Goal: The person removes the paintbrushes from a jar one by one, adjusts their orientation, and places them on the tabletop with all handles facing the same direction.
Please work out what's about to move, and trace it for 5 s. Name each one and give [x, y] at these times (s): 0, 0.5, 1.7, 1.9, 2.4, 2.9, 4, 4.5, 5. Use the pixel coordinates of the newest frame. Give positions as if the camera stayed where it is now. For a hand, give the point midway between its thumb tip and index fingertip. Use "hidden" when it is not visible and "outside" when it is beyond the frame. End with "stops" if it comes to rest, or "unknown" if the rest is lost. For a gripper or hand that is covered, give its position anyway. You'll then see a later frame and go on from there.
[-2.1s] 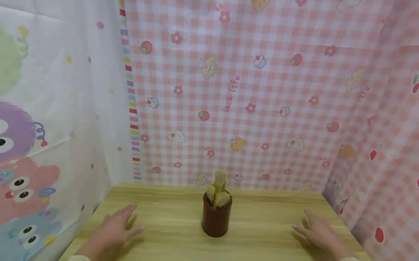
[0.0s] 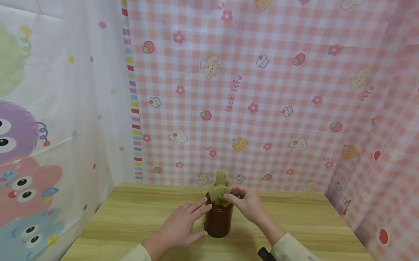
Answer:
yellow-handled paintbrush: [225, 202] [227, 197] [254, 192] [254, 206] [246, 229] stops
left hand: [209, 215] [209, 215] [209, 205] [209, 200] stops
right hand: [223, 190] [229, 182] [258, 176] [256, 189] [246, 209] [243, 212] [246, 204] [231, 185] [219, 184]

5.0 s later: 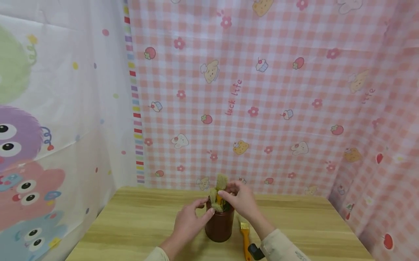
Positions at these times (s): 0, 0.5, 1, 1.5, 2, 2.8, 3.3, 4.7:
yellow-handled paintbrush: [221, 197] [220, 197] [222, 192] [243, 182] [267, 201] [259, 232] [256, 233] [255, 234]
right hand: [220, 187] [219, 188] [224, 182] [246, 171] [266, 189] [258, 220] [253, 219] [254, 220]

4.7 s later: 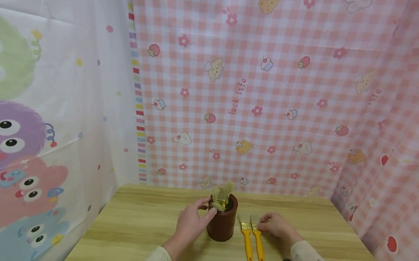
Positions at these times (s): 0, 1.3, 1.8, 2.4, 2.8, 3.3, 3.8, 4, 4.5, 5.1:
yellow-handled paintbrush: hidden hidden [225, 202] [225, 202] [227, 200] [232, 189] [237, 185] [240, 181] [256, 180] [274, 204]
right hand: [256, 220] [233, 193] [227, 192] [226, 195] [227, 190] [234, 178] [239, 171] [243, 167] [259, 165] [272, 189]

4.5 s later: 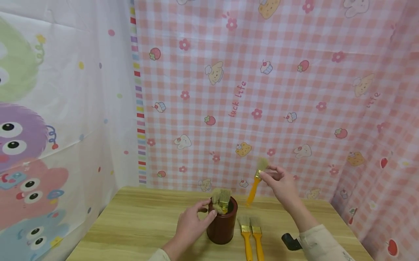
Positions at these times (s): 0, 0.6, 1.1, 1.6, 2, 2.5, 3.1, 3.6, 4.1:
yellow-handled paintbrush: [256, 182] [274, 206] [273, 233] [268, 235] stops
right hand: [259, 167] [272, 191] [268, 217] [264, 220] stops

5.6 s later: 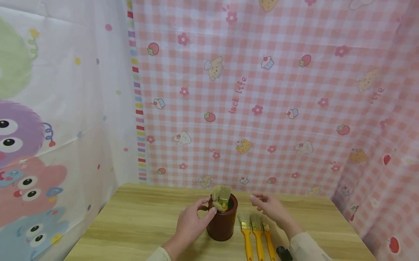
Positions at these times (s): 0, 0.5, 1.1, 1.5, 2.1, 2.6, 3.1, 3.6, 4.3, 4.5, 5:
yellow-handled paintbrush: [224, 204] [224, 204] [223, 203] [224, 202] [243, 181] [266, 200] [280, 231] [278, 234] stops
right hand: [248, 193] [226, 189] [222, 202] [224, 190] [247, 166] [264, 185] [274, 214] [272, 222] stops

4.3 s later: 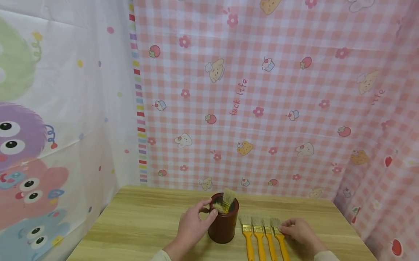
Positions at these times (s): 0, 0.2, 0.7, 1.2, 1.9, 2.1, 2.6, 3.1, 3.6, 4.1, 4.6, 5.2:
yellow-handled paintbrush: [226, 207] [226, 207] [226, 207] [226, 207] [226, 207] [226, 207] [223, 204] [222, 203] [228, 189] [253, 183] [289, 207] [298, 230]
right hand: [276, 224] [276, 223] [276, 224] [279, 219] [237, 196] [230, 196] [222, 200] [221, 201] [229, 178] [255, 172] [286, 193] [292, 216]

